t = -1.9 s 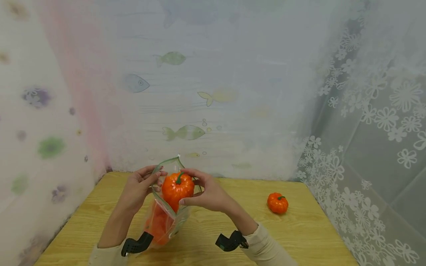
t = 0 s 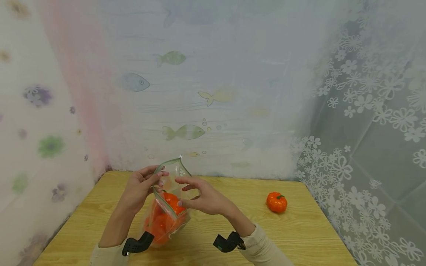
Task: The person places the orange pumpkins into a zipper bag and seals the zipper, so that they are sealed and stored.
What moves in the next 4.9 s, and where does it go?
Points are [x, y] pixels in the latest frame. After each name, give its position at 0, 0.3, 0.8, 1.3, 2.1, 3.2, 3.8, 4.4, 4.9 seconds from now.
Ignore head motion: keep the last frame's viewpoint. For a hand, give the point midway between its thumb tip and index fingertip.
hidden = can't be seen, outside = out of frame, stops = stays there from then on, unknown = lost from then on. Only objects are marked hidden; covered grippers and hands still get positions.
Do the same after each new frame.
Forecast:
clear zipper bag with green dinosaur print: [170, 202] [170, 201] [175, 214] [175, 215] [175, 215] [174, 210] [173, 210] [174, 213] [174, 215]
small orange pumpkin: [172, 205] [172, 206] [178, 219] [179, 219] [178, 219] [177, 216] [176, 215] [177, 217] [178, 220]
left hand: [162, 169] [161, 170] [163, 181] stops
right hand: [175, 190] [179, 186] [215, 193] [238, 200] [278, 209] [281, 203] [280, 199] [277, 198] [273, 199]

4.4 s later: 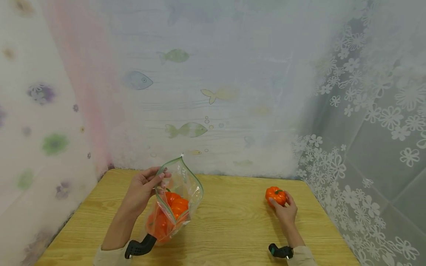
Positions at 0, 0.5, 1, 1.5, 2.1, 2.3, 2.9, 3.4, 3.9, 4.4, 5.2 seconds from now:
small orange pumpkin: [176, 205] [177, 207] [176, 207] [176, 206] [175, 205] [175, 204] [175, 204] [176, 204] [177, 205] [181, 217] [183, 217]
small orange pumpkin: [276, 197] [271, 198] [260, 198] [246, 200] [232, 201] [229, 200] [221, 198] [214, 193] [198, 184] [188, 194] [187, 194]
right hand: [277, 194] [272, 195] [260, 196] [247, 199] [233, 201] [230, 200] [224, 199] [218, 193] [204, 184] [191, 190] [184, 190]

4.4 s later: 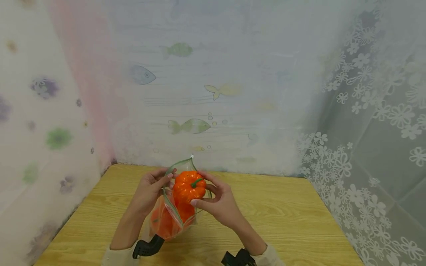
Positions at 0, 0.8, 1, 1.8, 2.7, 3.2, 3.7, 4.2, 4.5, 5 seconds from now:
clear zipper bag with green dinosaur print: [178, 201] [177, 201] [178, 201] [177, 198] [179, 193] [180, 193] [179, 192] [184, 198] [194, 193] [204, 193]
small orange pumpkin: [190, 187] [189, 187] [189, 186] [187, 184] [184, 183] [185, 184] [181, 188] [189, 192] [198, 190] [205, 187]
left hand: [173, 172] [176, 169] [176, 169] [174, 165] [174, 165] [176, 165] [172, 162] [162, 171] [162, 181] [167, 191]
right hand: [193, 184] [186, 183] [185, 182] [187, 177] [202, 157] [195, 156] [204, 158] [215, 160] [223, 156] [230, 157]

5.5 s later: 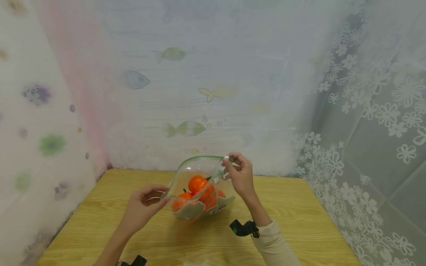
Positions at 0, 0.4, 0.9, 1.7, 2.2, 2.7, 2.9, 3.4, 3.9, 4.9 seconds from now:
clear zipper bag with green dinosaur print: [199, 191] [202, 190] [200, 192] [196, 197] [195, 197] [193, 197] [194, 198] [193, 198] stops
small orange pumpkin: [184, 202] [184, 199] [180, 194] hidden hidden hidden hidden hidden hidden hidden
left hand: [167, 193] [164, 188] [161, 168] [160, 166] [156, 167] [155, 162] [155, 164] [151, 164] [153, 164] [152, 160]
right hand: [222, 159] [226, 158] [232, 157] [232, 162] stops

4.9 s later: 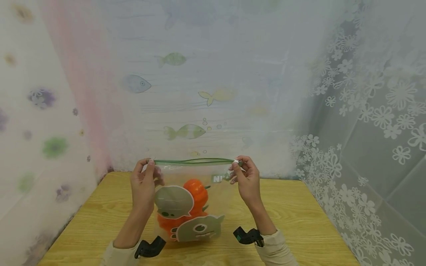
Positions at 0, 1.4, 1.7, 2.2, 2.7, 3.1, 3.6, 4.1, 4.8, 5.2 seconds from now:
clear zipper bag with green dinosaur print: [192, 201] [189, 201] [184, 194] [179, 188] [178, 186] [178, 186] [180, 192] stops
small orange pumpkin: [195, 192] [193, 195] [189, 190] [185, 188] [183, 186] [184, 187] [185, 190] [184, 188] stops
left hand: [153, 161] [209, 155] [211, 151] [216, 155] [215, 155] [214, 156] [208, 159] [204, 159] [187, 160] [173, 160]
right hand: [231, 162] [226, 161] [221, 158] [217, 159] [216, 158] [216, 158] [220, 162] stops

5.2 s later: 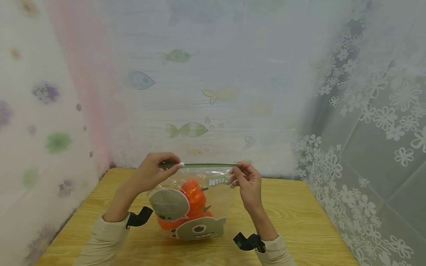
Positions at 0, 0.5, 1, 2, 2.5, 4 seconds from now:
clear zipper bag with green dinosaur print: [190, 202] [189, 202] [188, 200] [194, 204] [199, 205] [215, 218]
small orange pumpkin: [193, 194] [193, 194] [191, 192] [196, 195] [201, 195] [213, 200]
left hand: [180, 167] [173, 169] [168, 167] [156, 170] [153, 169] [174, 168]
right hand: [232, 167] [232, 168] [230, 167] [237, 170] [243, 170] [247, 168]

